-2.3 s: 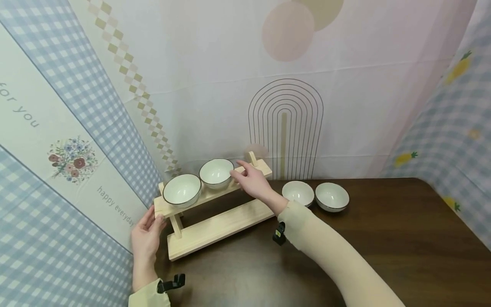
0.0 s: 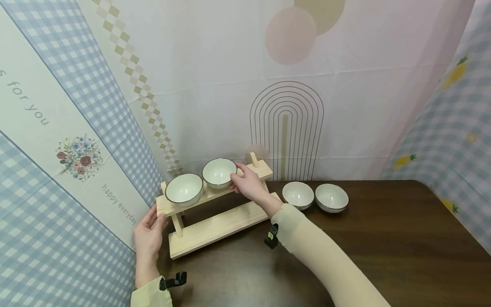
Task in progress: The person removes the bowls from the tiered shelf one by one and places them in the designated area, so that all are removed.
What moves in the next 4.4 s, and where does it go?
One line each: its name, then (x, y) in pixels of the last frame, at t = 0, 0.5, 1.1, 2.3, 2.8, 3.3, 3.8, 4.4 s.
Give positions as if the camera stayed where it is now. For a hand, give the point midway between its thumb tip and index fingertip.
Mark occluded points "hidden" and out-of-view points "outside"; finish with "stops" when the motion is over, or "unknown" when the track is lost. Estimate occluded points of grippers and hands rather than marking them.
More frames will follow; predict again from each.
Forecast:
white bowl with dark rim: (219, 173) (220, 173) (223, 175) (288, 192) (323, 185) (336, 185) (350, 186) (361, 186)
right hand: (235, 168) (237, 170) (239, 173) (301, 192) (338, 188) (353, 187) (367, 189) (376, 191)

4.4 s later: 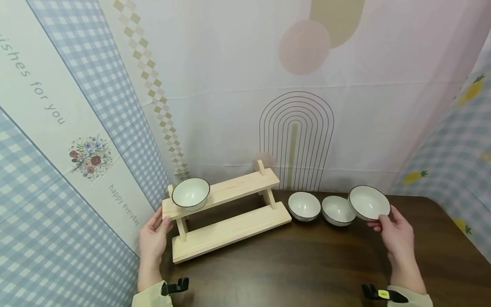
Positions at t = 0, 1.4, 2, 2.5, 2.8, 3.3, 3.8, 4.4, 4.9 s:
white bowl with dark rim: (369, 204) (377, 219) (377, 222) (376, 219) stops
right hand: (385, 210) (400, 224) (399, 229) (395, 225) (395, 224) (393, 222) (397, 223) (401, 221) (375, 206)

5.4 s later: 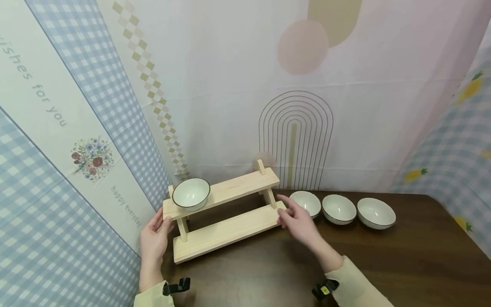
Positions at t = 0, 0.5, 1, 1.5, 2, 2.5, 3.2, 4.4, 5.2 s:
right hand: (280, 202) (238, 200) (223, 193) (210, 190) (209, 188) (206, 187) (205, 188) (210, 190) (213, 191)

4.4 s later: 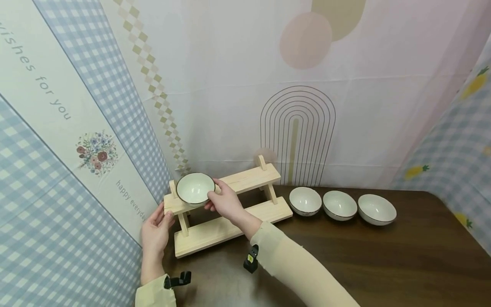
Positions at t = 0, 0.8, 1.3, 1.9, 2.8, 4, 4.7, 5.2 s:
white bowl with dark rim: (196, 189) (198, 189) (209, 195) (229, 192) (275, 204) (396, 205) (414, 207) (411, 207)
right hand: (212, 186) (215, 187) (224, 194) (244, 192) (290, 205) (412, 209) (427, 212) (423, 211)

